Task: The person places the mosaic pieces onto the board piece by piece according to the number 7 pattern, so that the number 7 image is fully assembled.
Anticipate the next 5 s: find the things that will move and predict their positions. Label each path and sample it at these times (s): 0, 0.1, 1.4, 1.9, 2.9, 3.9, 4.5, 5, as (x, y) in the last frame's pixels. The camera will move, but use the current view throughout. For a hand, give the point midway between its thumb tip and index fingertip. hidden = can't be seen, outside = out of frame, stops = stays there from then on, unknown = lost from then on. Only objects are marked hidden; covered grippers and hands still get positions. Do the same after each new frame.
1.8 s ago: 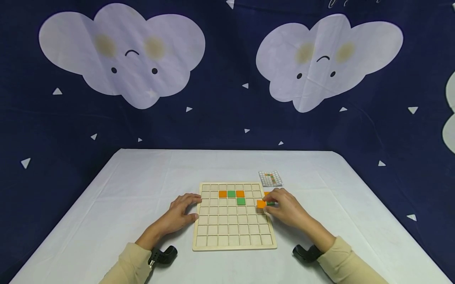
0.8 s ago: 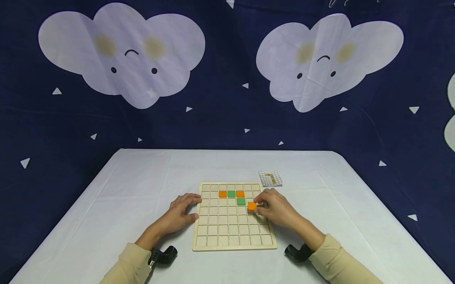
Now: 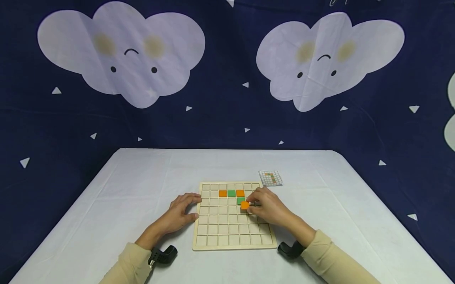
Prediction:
right hand: (248, 206) (248, 206) (245, 210) (244, 211) (245, 210) (253, 202) (263, 199) (270, 202)

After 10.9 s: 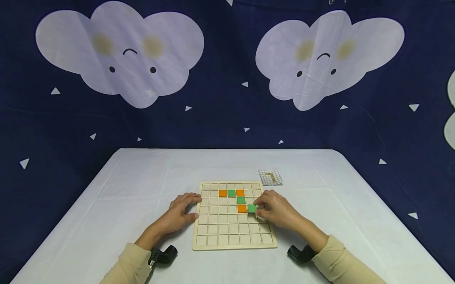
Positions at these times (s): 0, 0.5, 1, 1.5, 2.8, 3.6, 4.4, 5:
green square mosaic tile: (252, 208) (249, 212) (246, 214) (244, 216) stops
right hand: (256, 210) (253, 213) (249, 216) (247, 218) (245, 219) (251, 209) (260, 200) (265, 197)

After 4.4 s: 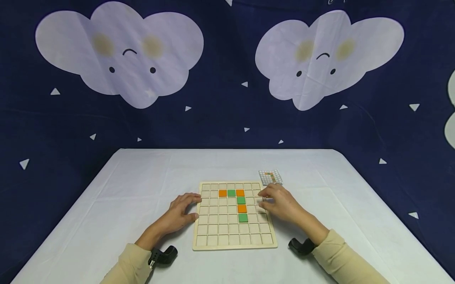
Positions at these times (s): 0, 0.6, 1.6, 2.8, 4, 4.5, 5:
right hand: (260, 200) (265, 197) (270, 195) stops

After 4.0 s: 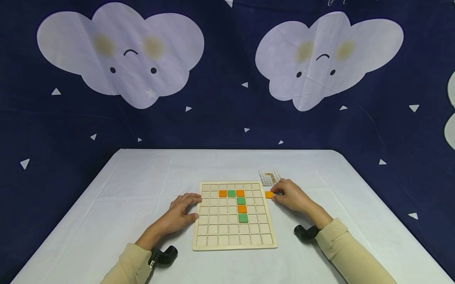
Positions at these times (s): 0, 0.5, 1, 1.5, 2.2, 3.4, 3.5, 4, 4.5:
orange square mosaic tile: (269, 195) (270, 194) (268, 195) (263, 198) (259, 206) (248, 223) (248, 224) (245, 226) (244, 227)
right hand: (273, 196) (274, 195) (272, 195) (268, 199) (263, 207) (252, 225) (251, 225) (248, 228) (247, 229)

